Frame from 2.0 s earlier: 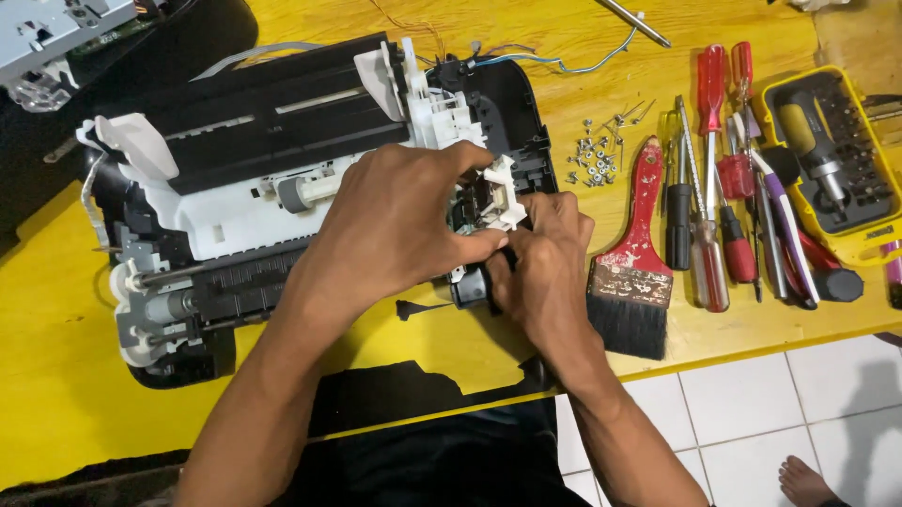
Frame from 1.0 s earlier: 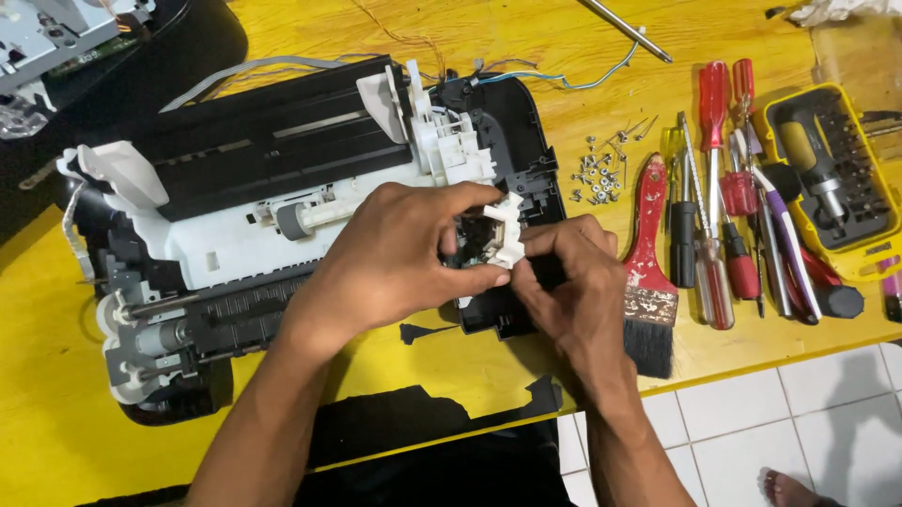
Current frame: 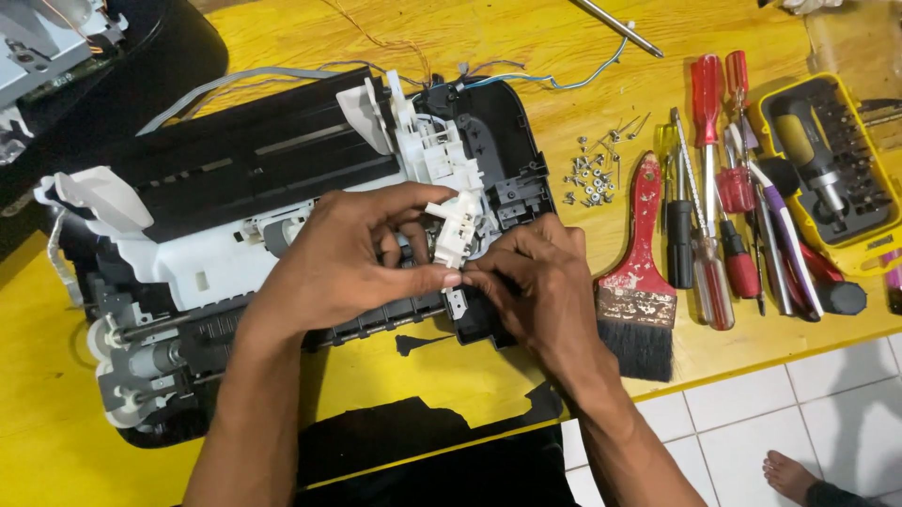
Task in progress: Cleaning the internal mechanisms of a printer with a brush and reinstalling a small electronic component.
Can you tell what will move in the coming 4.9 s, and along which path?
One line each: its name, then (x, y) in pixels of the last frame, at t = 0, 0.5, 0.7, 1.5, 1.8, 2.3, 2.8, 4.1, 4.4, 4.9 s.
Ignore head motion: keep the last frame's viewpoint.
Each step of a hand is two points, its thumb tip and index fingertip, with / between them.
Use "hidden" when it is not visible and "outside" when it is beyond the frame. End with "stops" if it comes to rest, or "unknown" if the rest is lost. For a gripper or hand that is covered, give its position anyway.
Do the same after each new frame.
small white plastic printer capping assembly: (451, 231) (460, 238) (458, 241) (470, 256) (470, 258) (468, 261) (467, 268) (450, 247) (448, 247) (469, 260)
left hand: (448, 287)/(451, 204) (445, 292)/(455, 203) (434, 292)/(447, 210) (427, 301)/(443, 209) (426, 303)/(440, 214) (421, 300)/(436, 219) (417, 300)/(441, 213) (431, 302)/(445, 212) (431, 303)/(447, 217) (448, 306)/(470, 222)
right hand: (467, 277)/(471, 276) (478, 279)/(481, 279) (480, 286)/(479, 273) (483, 299)/(492, 289) (488, 303)/(498, 290) (496, 298)/(496, 284) (490, 302)/(494, 288) (480, 285)/(486, 280) (479, 277)/(489, 268) (494, 281)/(545, 293)

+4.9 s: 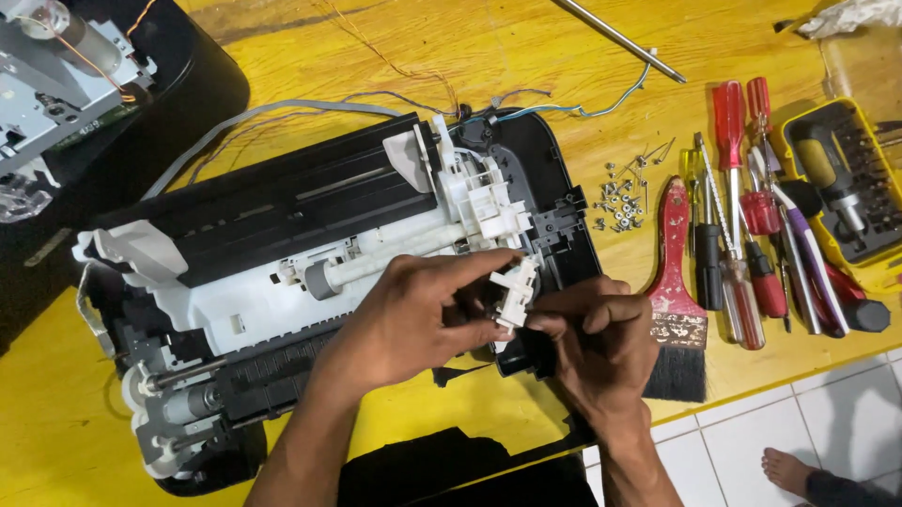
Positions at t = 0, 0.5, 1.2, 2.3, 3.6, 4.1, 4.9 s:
small white plastic printer capping assembly: (512, 294) (533, 306) (540, 306) (543, 300) (555, 332) (552, 319) (555, 316)
left hand: (492, 341)/(511, 257) (511, 347)/(532, 264) (513, 346)/(545, 267) (526, 330)/(542, 264) (563, 229)/(563, 268) (537, 252)/(543, 267) (546, 251)/(537, 256)
right hand: (535, 313)/(592, 326) (565, 322)/(632, 343) (554, 325)/(605, 348) (557, 347)/(610, 264) (561, 349)/(585, 304) (561, 345)/(578, 295) (558, 348)/(573, 295)

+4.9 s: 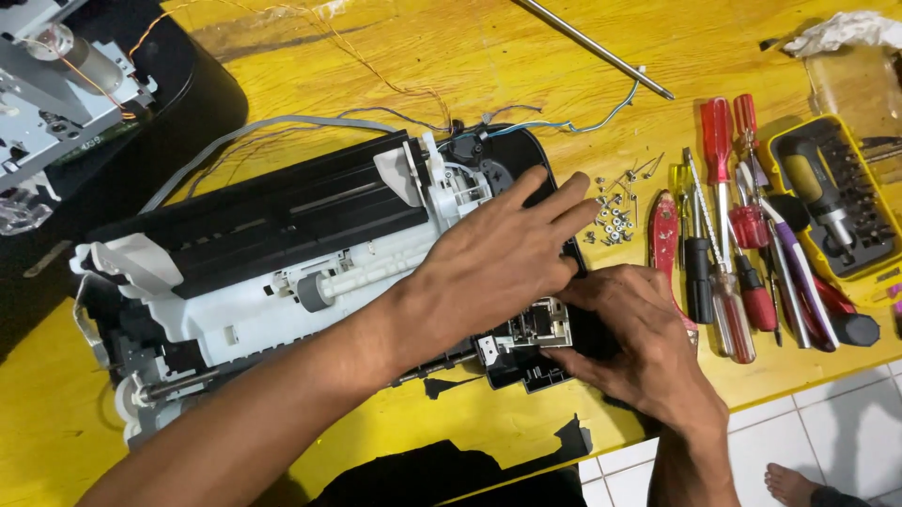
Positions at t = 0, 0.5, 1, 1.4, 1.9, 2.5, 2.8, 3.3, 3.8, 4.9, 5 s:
left hand: (533, 258)/(524, 263) (544, 283)/(536, 289) (540, 270)/(537, 266) (538, 272)/(541, 268) (567, 294)/(557, 305) (564, 287)/(576, 277) (565, 264)/(571, 264) (575, 265)/(572, 267) (566, 271)/(557, 275) (568, 260)/(561, 262) (570, 255)/(567, 259)
right hand: (546, 355)/(561, 301) (548, 357)/(564, 304) (542, 357)/(561, 306) (544, 361)/(557, 304) (544, 367)/(557, 313) (541, 365)/(551, 312) (539, 365)/(552, 311) (538, 368)/(551, 310) (537, 358)/(556, 302) (550, 343)/(554, 280) (553, 340)/(563, 280)

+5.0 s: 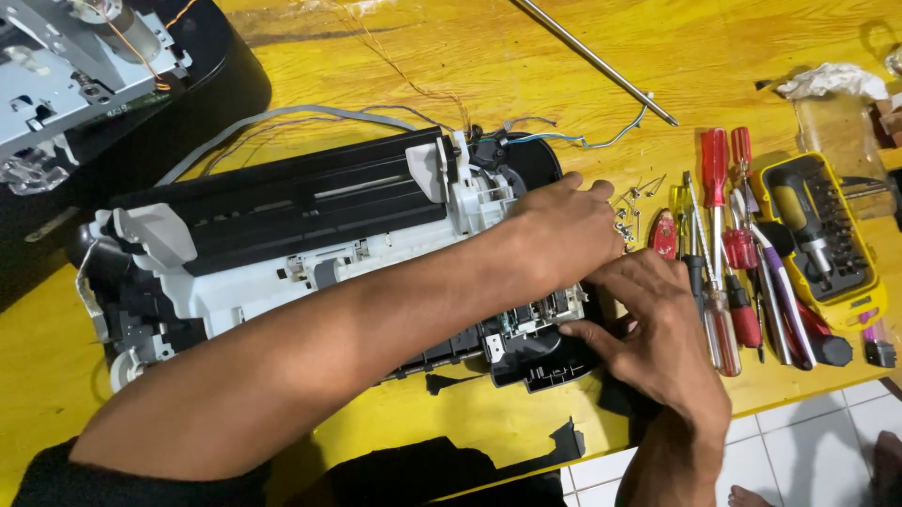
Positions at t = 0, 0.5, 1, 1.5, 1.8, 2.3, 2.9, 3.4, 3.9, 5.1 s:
left hand: (580, 258)/(576, 263) (576, 255)/(577, 265) (517, 344)/(533, 305) (531, 301)/(537, 233) (528, 317)/(520, 299) (525, 321)/(513, 296) (552, 326)/(515, 297) (554, 316)/(534, 284) (501, 337)/(482, 283) (509, 340)/(497, 305)
right hand: (563, 338)/(576, 280) (572, 337)/(564, 286) (558, 333)/(554, 275) (548, 338)/(561, 280) (548, 334)/(556, 289) (554, 338)/(562, 288) (557, 330)/(560, 290) (556, 336)/(567, 295) (561, 337)/(566, 289) (548, 280)/(546, 274)

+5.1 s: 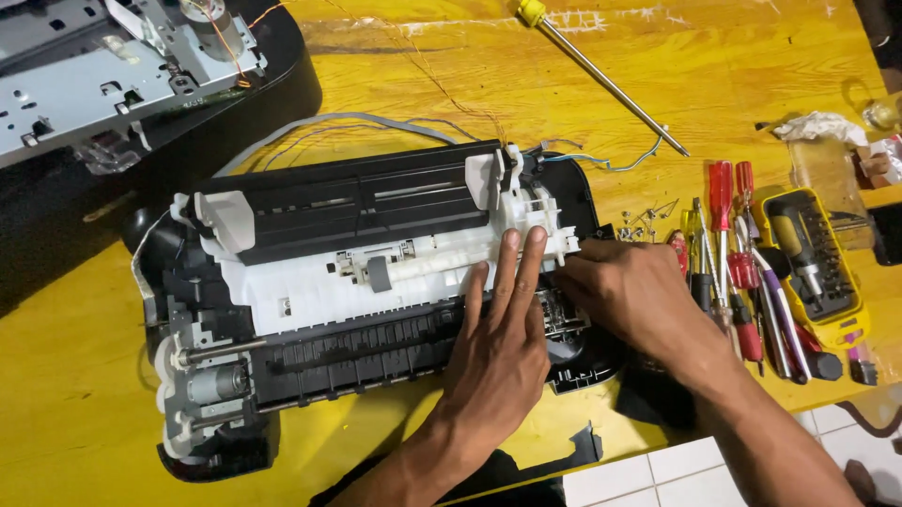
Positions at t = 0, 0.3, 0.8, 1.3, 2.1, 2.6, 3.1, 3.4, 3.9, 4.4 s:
right hand: (572, 284)/(570, 278) (585, 284)/(570, 280) (587, 284)/(570, 259) (575, 305)/(570, 269) (583, 299)/(573, 271) (576, 286)/(564, 270) (572, 279)/(570, 269) (587, 282)/(571, 262) (567, 314)/(556, 269) (570, 309)/(568, 269)

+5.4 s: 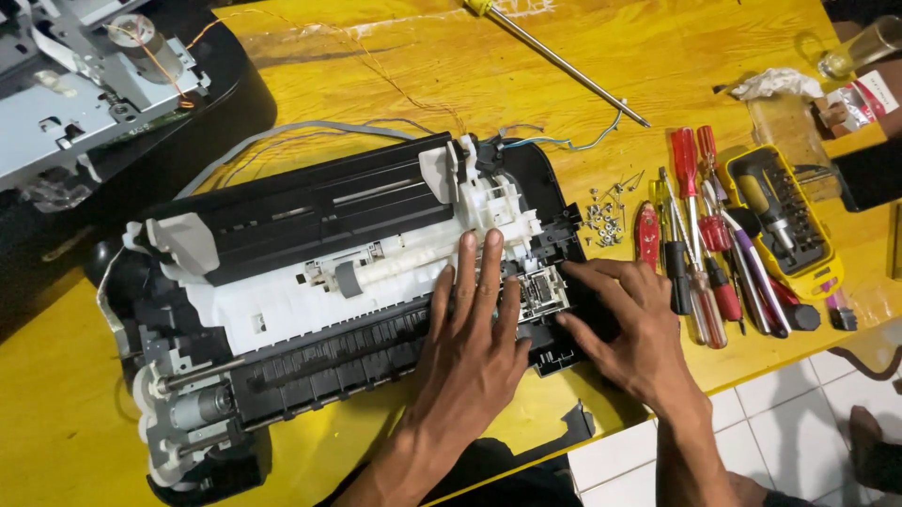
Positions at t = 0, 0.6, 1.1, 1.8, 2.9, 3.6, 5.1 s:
small white plastic printer capping assembly: (538, 294) (541, 295) (543, 300) hidden (534, 302) (530, 310) (528, 313)
left hand: (534, 340)/(512, 282) (545, 335)/(514, 284) (520, 263)/(506, 276) (553, 235)/(555, 257) (538, 256)/(572, 249) (564, 250)/(571, 258) (554, 265)/(564, 270)
right hand: (558, 322)/(568, 268) (569, 287)/(579, 288) (584, 295)/(587, 295) (581, 300)/(594, 310) (578, 289)/(582, 301) (579, 289)/(585, 297) (568, 313)/(575, 316)

